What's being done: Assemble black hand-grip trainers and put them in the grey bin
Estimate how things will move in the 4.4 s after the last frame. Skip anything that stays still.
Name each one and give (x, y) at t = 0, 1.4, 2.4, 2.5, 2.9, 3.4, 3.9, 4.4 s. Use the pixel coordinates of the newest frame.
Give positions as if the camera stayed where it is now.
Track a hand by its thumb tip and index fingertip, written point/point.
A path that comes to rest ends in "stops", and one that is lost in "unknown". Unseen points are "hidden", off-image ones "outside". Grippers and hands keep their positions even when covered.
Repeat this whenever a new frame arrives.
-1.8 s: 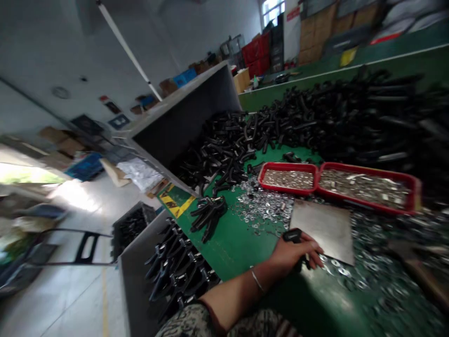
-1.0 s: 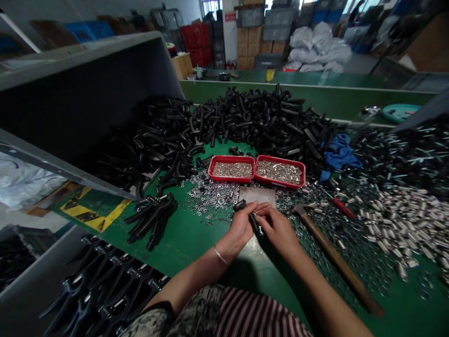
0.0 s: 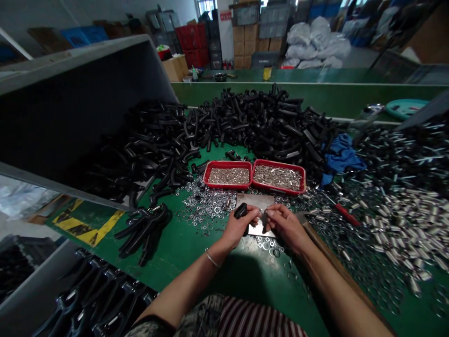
black grip handle with spring slot: (251, 213) (252, 204) (243, 214) (245, 207) (250, 210) (256, 222) (250, 207) (253, 206)
silver metal spring: (262, 213) (266, 202) (237, 194) (240, 195) (244, 202) (257, 211) (243, 190) (244, 189)
left hand: (259, 211)/(259, 212) (254, 210)/(251, 198) (248, 197)/(247, 200) (250, 197)/(248, 202) (250, 202)/(253, 202) (265, 214)/(264, 214) (251, 190)/(253, 195) (253, 187)/(252, 192)
right hand: (271, 212)/(270, 212) (271, 202)/(273, 200) (290, 268)/(294, 275) (288, 257)/(290, 264) (267, 211)/(263, 209) (264, 220)/(259, 225) (359, 186)/(353, 184) unknown

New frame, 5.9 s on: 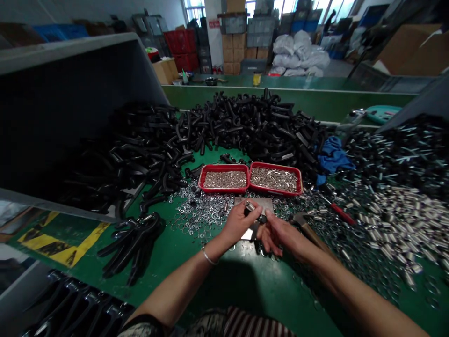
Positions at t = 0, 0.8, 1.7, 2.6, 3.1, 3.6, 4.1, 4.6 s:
black grip handle with spring slot: (253, 215) (261, 226) (266, 233) (275, 240) (270, 243) (272, 231) (272, 224) (266, 227)
wooden-handled hammer: (324, 248) (324, 248) (324, 248) (324, 248) (324, 248) (324, 248) (324, 248) (329, 258)
silver metal spring: (250, 207) (253, 213) (251, 216) (264, 222) (267, 226) (273, 220) (274, 224) (274, 224)
black-knobbed adjusting screw: (262, 218) (264, 226) (265, 231) hidden hidden hidden hidden hidden
left hand: (261, 208)/(258, 213) (261, 215)/(261, 216) (261, 216)/(260, 219) (271, 231)/(269, 217) (274, 267)/(267, 219) (272, 240)/(270, 214) (275, 234)/(270, 210) (261, 177)/(262, 177)
right hand: (266, 214)/(262, 236) (266, 226)/(264, 236) (264, 233)/(260, 241) (273, 220)/(273, 225) (266, 229)/(269, 232) (278, 213)/(281, 219) (300, 230)/(295, 229) (320, 248)/(318, 243)

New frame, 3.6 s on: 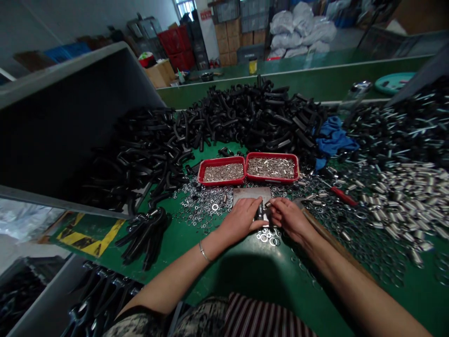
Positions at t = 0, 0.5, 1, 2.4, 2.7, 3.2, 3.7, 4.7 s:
wooden-handled hammer: (330, 242) (330, 242) (327, 238) (324, 238) (324, 242) (326, 246) (318, 226) (328, 225)
left hand: (267, 224)/(264, 200) (270, 219)/(265, 197) (257, 166)/(258, 166) (258, 200)/(257, 203) (262, 202)/(260, 203) (261, 226)/(262, 192) (263, 223)/(257, 187) (267, 221)/(251, 191)
right hand: (271, 198)/(275, 204) (293, 213)/(289, 213) (316, 229)/(315, 225) (303, 220)/(305, 226) (302, 222)/(305, 228) (305, 226)/(307, 234) (296, 218)/(294, 217) (262, 200)/(256, 203)

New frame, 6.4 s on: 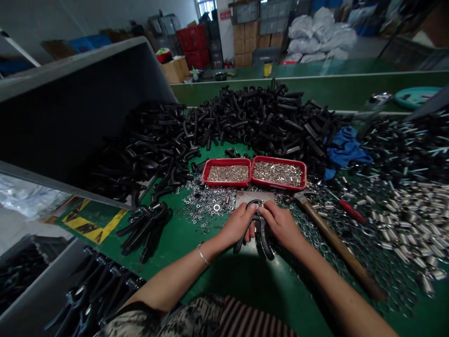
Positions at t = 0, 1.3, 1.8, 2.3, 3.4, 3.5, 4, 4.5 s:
black grip handle with spring slot: (265, 236) (252, 227) stops
black curved grip handle: (243, 230) (246, 212) (245, 215) (245, 215) (245, 215) (245, 215) (251, 212) (256, 210)
left hand: (255, 204)/(256, 214) (255, 204)/(248, 203) (265, 171)/(264, 173) (264, 171)/(263, 172) (231, 184)/(232, 183) (223, 192)/(224, 190) (249, 208)/(248, 210) (254, 211)/(252, 213)
right hand: (261, 208)/(265, 216) (279, 177)/(279, 179) (272, 174)/(273, 176) (278, 164)/(275, 164) (275, 175)/(274, 173) (273, 186)/(273, 185) (268, 203)/(269, 206) (289, 206)/(293, 204)

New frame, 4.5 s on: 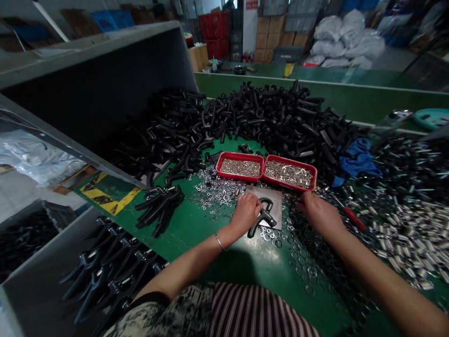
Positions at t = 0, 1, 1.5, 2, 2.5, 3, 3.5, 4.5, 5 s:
black grip handle with spring slot: (259, 220) (264, 219) (265, 208) (251, 209) (253, 212) (250, 205) stops
black curved grip handle: (262, 206) (261, 206) (257, 215) (263, 214) (264, 220) (263, 214) (262, 214) (262, 212) (261, 217)
wooden-handled hammer: (331, 236) (317, 231) (326, 242) (330, 243) stops
red-handled screwdriver: (351, 216) (351, 216) (351, 216) (326, 207) (292, 193) (280, 190) (267, 191) (277, 190) (263, 187)
left hand: (263, 206)/(260, 207) (262, 221)/(262, 200) (264, 209)/(261, 195) (249, 200)/(247, 193) (271, 204)/(276, 199) (256, 211)/(253, 198) (255, 212)/(253, 198) (256, 216)/(248, 200) (249, 215)/(249, 212)
right hand: (296, 205)/(300, 205) (298, 222)/(291, 209) (314, 220)/(308, 214) unknown

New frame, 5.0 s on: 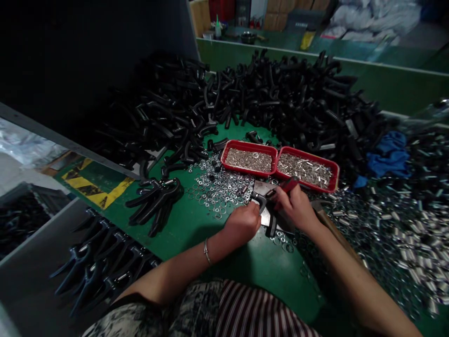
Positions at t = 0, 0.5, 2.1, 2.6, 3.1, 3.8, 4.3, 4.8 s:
black grip handle with spring slot: (260, 204) (259, 204) (265, 214) (257, 219) (257, 219) (264, 215) stops
black curved grip handle: (272, 219) (274, 215) (280, 217) (273, 216) (273, 216) (280, 218) (281, 218) (278, 216)
red-handled screwdriver: (284, 189) (295, 189) (355, 208) hidden hidden (372, 213) stops
left hand: (259, 215)/(258, 212) (258, 216)/(257, 211) (265, 205)/(260, 203) (244, 154)/(245, 158) unknown
right hand: (278, 187)/(281, 190) (285, 190)/(286, 190) (356, 210)/(361, 211) (257, 160)/(265, 166) (253, 158)/(257, 161) (288, 173)/(289, 174) (299, 210)/(298, 209) (275, 204)/(272, 205)

